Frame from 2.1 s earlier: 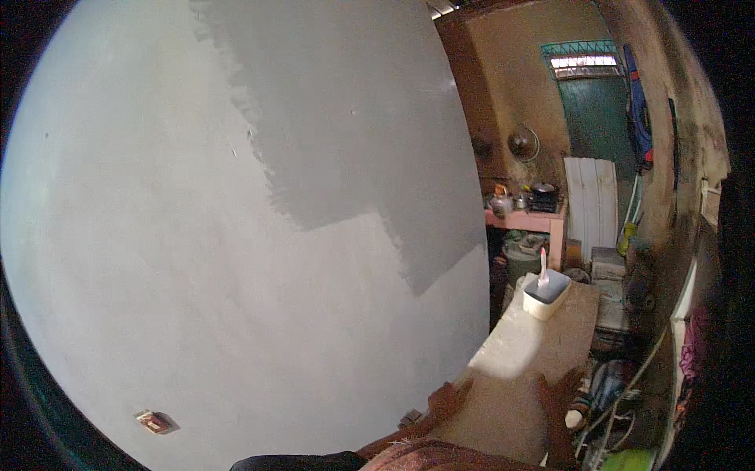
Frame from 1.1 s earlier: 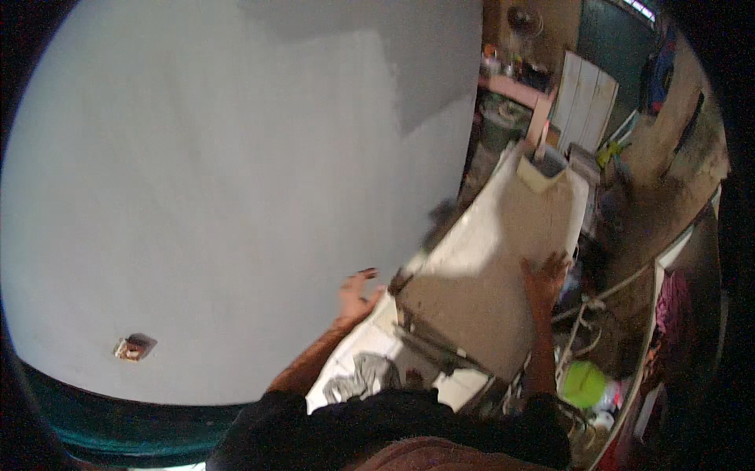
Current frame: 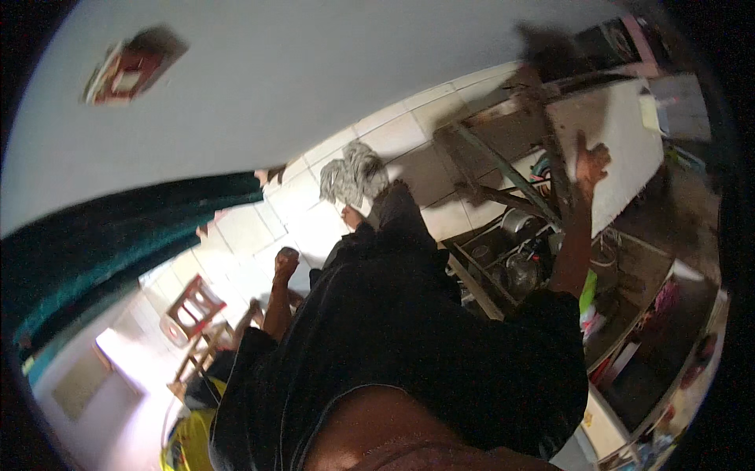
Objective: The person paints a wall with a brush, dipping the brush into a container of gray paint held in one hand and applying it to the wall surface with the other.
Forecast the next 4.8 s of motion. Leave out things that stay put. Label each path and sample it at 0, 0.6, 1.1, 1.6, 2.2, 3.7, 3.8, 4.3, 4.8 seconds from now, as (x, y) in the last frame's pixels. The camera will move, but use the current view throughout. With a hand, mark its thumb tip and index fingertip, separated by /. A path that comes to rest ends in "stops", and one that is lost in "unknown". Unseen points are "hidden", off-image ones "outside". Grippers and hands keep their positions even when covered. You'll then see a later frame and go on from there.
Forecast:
paint-spattered wooden table: (602, 147) (602, 147) (602, 147) (602, 147) (602, 147) (620, 162) (619, 162) (601, 156) (595, 158)
left hand: (301, 256)/(299, 256) (309, 246)/(302, 243) (291, 225)/(284, 219) (258, 243)/(257, 245) (473, 98)/(473, 95) (532, 73)/(531, 87) (527, 70)/(527, 83) (484, 80)/(490, 88) (497, 97)/(495, 106)
right hand: (578, 126)/(602, 139) (569, 138)/(598, 145) (579, 147)/(601, 150) (602, 159)/(618, 172) (557, 239)/(559, 234) (553, 243)/(553, 225) (551, 243)/(550, 225) (519, 255)/(526, 243) (516, 242)/(523, 234)

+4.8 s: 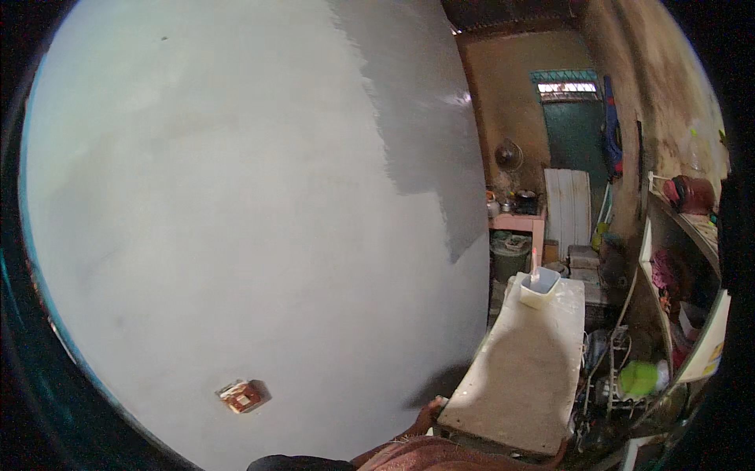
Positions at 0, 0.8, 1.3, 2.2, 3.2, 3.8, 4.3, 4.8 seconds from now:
paint-spattered wooden table: (526, 357) (524, 358) (520, 376) (496, 417) (495, 426) (460, 451) (455, 457) (438, 468)
left hand: (445, 399)/(453, 403) (440, 397)/(441, 397) (427, 416)/(427, 415) (396, 458)/(403, 460) outside/(411, 468) outside outside outside
right hand: (553, 446)/(558, 436) (560, 432)/(553, 421) (554, 457)/(546, 447) outside outside outside outside outside

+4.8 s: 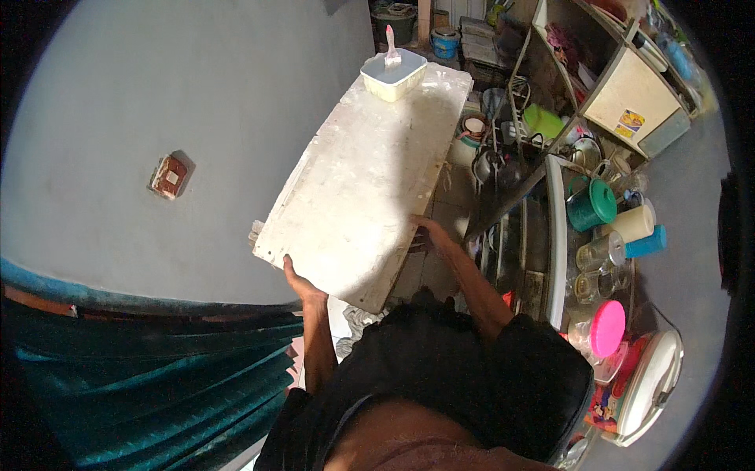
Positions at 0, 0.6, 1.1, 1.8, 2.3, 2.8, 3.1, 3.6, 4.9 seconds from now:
paint-spattered wooden table: (366, 179) (364, 169) (365, 174) (361, 170) (374, 157) (401, 109) (433, 89) (413, 76) (409, 93)
left hand: (287, 257)/(301, 242) (277, 273)/(290, 260) (274, 289)/(284, 283) (312, 347)/(322, 329) (312, 308)/(314, 309) (312, 314)/(307, 321) (303, 324)/(301, 325) (307, 313)/(312, 314) (280, 295)/(286, 297)
right hand: (413, 215)/(405, 221) (443, 172)/(449, 182) (459, 93)/(464, 97) (463, 84)/(480, 89) (460, 88)/(475, 92) (452, 95)/(461, 96) (445, 98)/(452, 97) (445, 94)/(450, 95) (400, 95)/(402, 96)

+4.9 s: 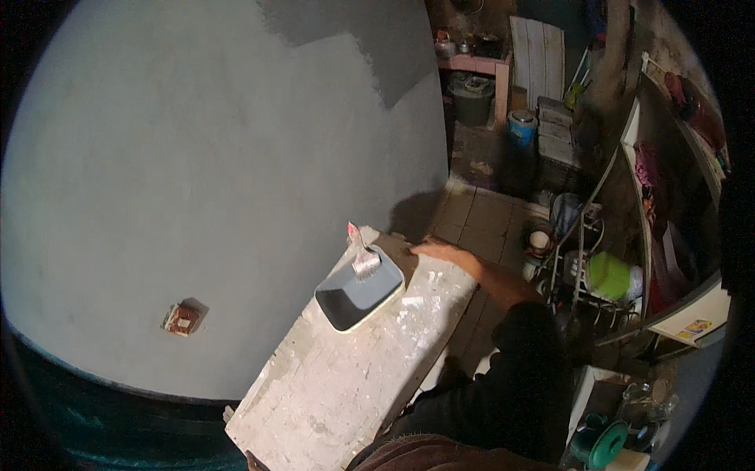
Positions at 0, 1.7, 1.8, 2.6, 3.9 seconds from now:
paint-spattered wooden table: (352, 365) (370, 309) stops
cream plastic paint container: (360, 290) (360, 290) (360, 290) (359, 291) (415, 220)
left hand: (251, 446)/(261, 441) (280, 398)/(272, 391) (283, 389)/(280, 381) (315, 348)/(318, 347) (396, 268)/(401, 262)
right hand: (408, 250)/(417, 241) (402, 244)/(403, 250) (401, 241)/(401, 247) (370, 249)/(342, 250) (403, 178)/(389, 195)

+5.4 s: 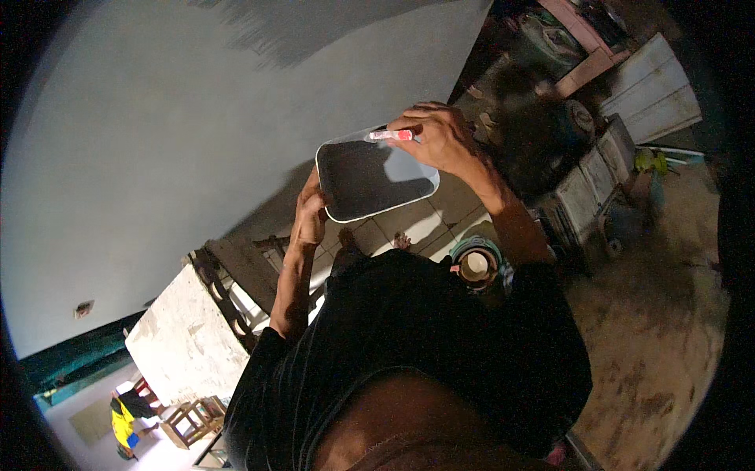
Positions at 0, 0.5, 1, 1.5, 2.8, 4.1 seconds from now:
cream plastic paint container: (375, 175) (383, 142) (392, 144) (393, 145) (406, 156) (407, 161)
paintbrush with red-tipped handle: (390, 135) (412, 146) (444, 119) (419, 128) (425, 172) (428, 155)
left hand: (326, 192)/(331, 160) (338, 154)/(350, 120) (349, 143)/(354, 120) (349, 141)/(360, 118) (365, 150)/(373, 125) (362, 153)/(371, 129)
right hand: (392, 142)/(394, 128) (406, 158)/(413, 151) (432, 127)/(452, 128) (420, 138)/(435, 134) (421, 180)/(427, 169) (426, 165)/(436, 154)

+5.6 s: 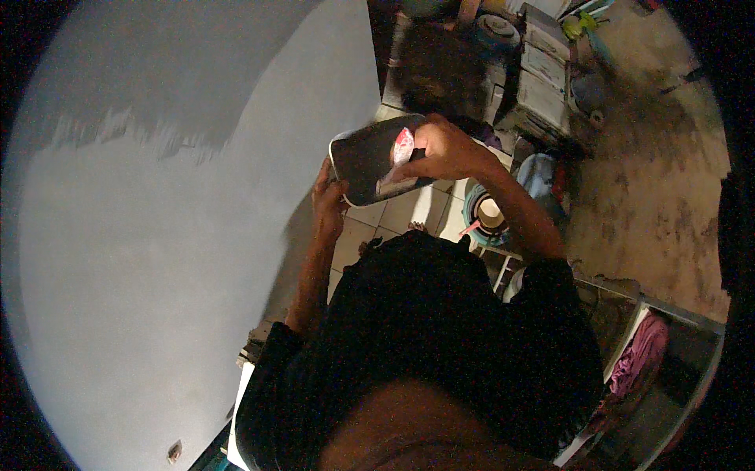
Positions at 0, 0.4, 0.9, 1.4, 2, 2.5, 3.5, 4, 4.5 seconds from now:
cream plastic paint container: (377, 161) (394, 170) (374, 158) (372, 173) (375, 169) (367, 174) (313, 239) (318, 261) (298, 261)
paintbrush with red-tipped handle: (399, 158) (389, 131) (389, 137) (365, 136) (375, 130) (395, 154) (329, 247) (277, 257) (302, 276)
left hand: (341, 183)/(333, 156) (352, 192)/(346, 160) (344, 193)/(329, 160) (340, 213)/(325, 181) (344, 207)/(326, 176) (343, 218)/(318, 188) (291, 281)/(276, 249) (292, 302)/(273, 266) (277, 302)/(261, 266)
right hand: (400, 172)/(403, 159) (390, 143)/(390, 131) (391, 138)/(388, 130) (376, 144)/(375, 136) (380, 136)/(380, 125) (402, 162)/(396, 153) (336, 256)/(332, 246) (282, 260)/(277, 249) (313, 284)/(310, 270)

